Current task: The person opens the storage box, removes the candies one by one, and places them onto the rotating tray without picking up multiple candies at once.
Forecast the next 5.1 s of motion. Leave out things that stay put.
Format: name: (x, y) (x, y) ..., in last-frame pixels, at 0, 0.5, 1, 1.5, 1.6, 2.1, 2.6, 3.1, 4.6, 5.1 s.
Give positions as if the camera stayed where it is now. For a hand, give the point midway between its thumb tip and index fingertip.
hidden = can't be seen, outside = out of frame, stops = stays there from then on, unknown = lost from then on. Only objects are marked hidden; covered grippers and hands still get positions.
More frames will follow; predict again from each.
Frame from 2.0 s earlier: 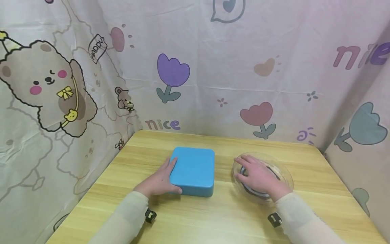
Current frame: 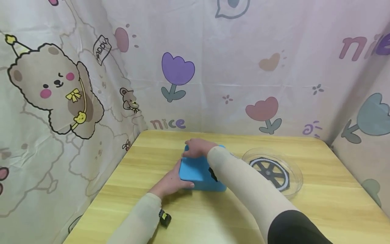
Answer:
right hand: (179, 150) (180, 148) (182, 145) (184, 146) (184, 147) (183, 148) (185, 146) (203, 144) (220, 146) (224, 151)

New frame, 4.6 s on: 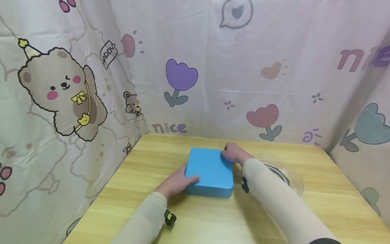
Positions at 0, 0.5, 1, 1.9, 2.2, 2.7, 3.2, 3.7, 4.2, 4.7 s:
blue square lid: (210, 167) (210, 168) (210, 167) (207, 163) (199, 162) (183, 158) (167, 161) (162, 170) (164, 175) (164, 175)
left hand: (190, 170) (188, 165) (188, 166) (183, 161) (176, 159) (161, 158) (148, 161) (147, 167) (149, 172) (152, 170)
right hand: (220, 152) (225, 157) (227, 163) (224, 158) (218, 156) (194, 154) (166, 163) (156, 173) (158, 178) (159, 173)

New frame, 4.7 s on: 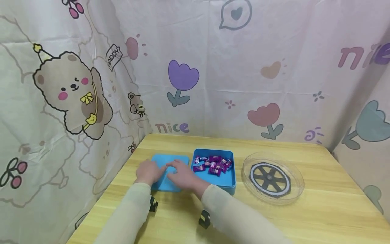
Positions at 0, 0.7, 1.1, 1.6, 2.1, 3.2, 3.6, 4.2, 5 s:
purple wrapped candies: (215, 171) hidden hidden hidden (213, 169) (215, 173) (220, 167) (239, 157) (269, 168)
left hand: (156, 167) (182, 163) (187, 163) (188, 166) (188, 169) (186, 171) (186, 170) stops
right hand: (162, 169) (192, 161) (199, 162) (202, 165) (207, 172) (210, 176) (216, 170) (234, 158) (266, 170)

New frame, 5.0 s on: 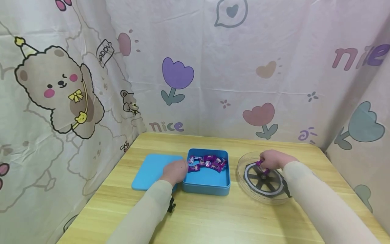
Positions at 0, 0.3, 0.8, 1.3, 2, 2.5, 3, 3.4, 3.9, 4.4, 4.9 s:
purple wrapped candies: (194, 169) (194, 169) (194, 169) (194, 169) (194, 169) (194, 169) (193, 168) (194, 168) (196, 168) (201, 168) (210, 160)
right hand: (260, 169) (262, 171) (262, 171) (252, 163) (218, 156) (196, 164) (186, 168) (189, 169) (192, 171) (197, 172) (206, 162)

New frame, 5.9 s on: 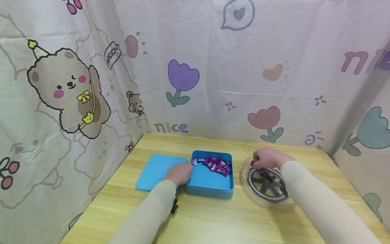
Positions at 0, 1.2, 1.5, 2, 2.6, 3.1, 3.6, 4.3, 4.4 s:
purple wrapped candies: (255, 167) (260, 175) stops
right hand: (254, 166) (258, 174) (252, 170) (237, 165) (221, 159) (208, 158) (202, 164) (199, 170) (199, 170)

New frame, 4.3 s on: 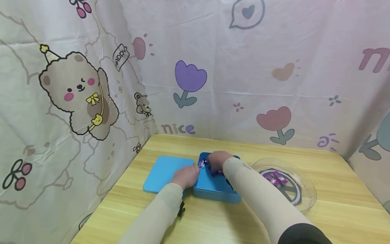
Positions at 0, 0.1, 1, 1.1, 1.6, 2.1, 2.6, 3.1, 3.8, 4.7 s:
purple wrapped candies: (215, 170) (214, 170) (217, 166) (218, 164) (231, 159) (250, 158) (262, 167) (262, 170) (260, 173) hidden
right hand: (207, 173) (206, 173) (211, 167) (212, 165) (226, 161) (247, 161) (260, 169) (258, 172) (249, 167) (220, 162)

